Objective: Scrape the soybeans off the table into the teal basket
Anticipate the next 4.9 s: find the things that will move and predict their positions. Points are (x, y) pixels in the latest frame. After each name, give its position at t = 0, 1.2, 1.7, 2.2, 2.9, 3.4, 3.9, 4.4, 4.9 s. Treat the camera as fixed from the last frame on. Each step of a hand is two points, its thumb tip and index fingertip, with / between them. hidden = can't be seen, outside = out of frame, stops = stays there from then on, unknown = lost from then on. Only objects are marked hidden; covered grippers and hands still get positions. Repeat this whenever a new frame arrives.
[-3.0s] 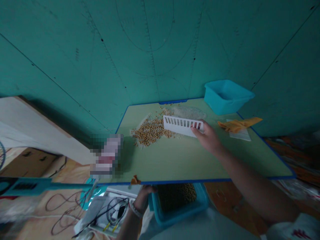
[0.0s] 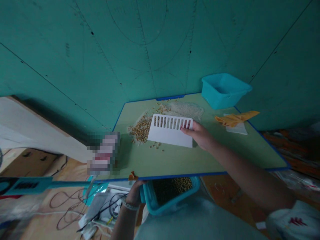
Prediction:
white slotted plastic scraper: (171, 130) (165, 155) (165, 144) (171, 132) (168, 140) (166, 153) (165, 156) (161, 144) (161, 156)
teal basket with soybeans: (170, 191) (163, 190) hidden hidden (167, 192) (166, 191) (168, 192) (152, 194) (153, 194)
left hand: (148, 181)/(146, 174) (141, 180)/(142, 175) unknown
right hand: (181, 130)/(180, 125) (174, 151)/(173, 148) (175, 141)/(175, 137) (179, 130)/(179, 126) (176, 136)/(175, 133) (174, 150)/(173, 146) (176, 152)/(173, 148) (173, 143)/(169, 139) (174, 152)/(168, 148)

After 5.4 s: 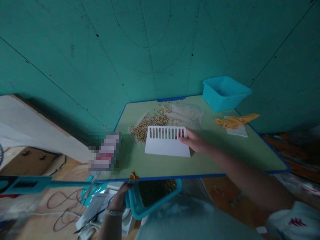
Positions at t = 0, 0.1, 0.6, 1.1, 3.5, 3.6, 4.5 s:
white slotted plastic scraper: (167, 141) (170, 137) (181, 123) (180, 122) (172, 127) (175, 124) (173, 131)
teal basket with soybeans: (154, 195) (155, 195) (156, 194) (157, 194) hidden (162, 194) (160, 194)
pile of soybeans: (149, 124) (149, 124) (149, 124) (149, 124) (144, 130) (147, 129) (147, 128)
right hand: (178, 139)/(175, 136) (181, 135)/(178, 132) (190, 123)/(188, 118) (190, 123)/(189, 121) (183, 128)/(183, 122) (186, 124)/(186, 119) (183, 129)/(182, 126)

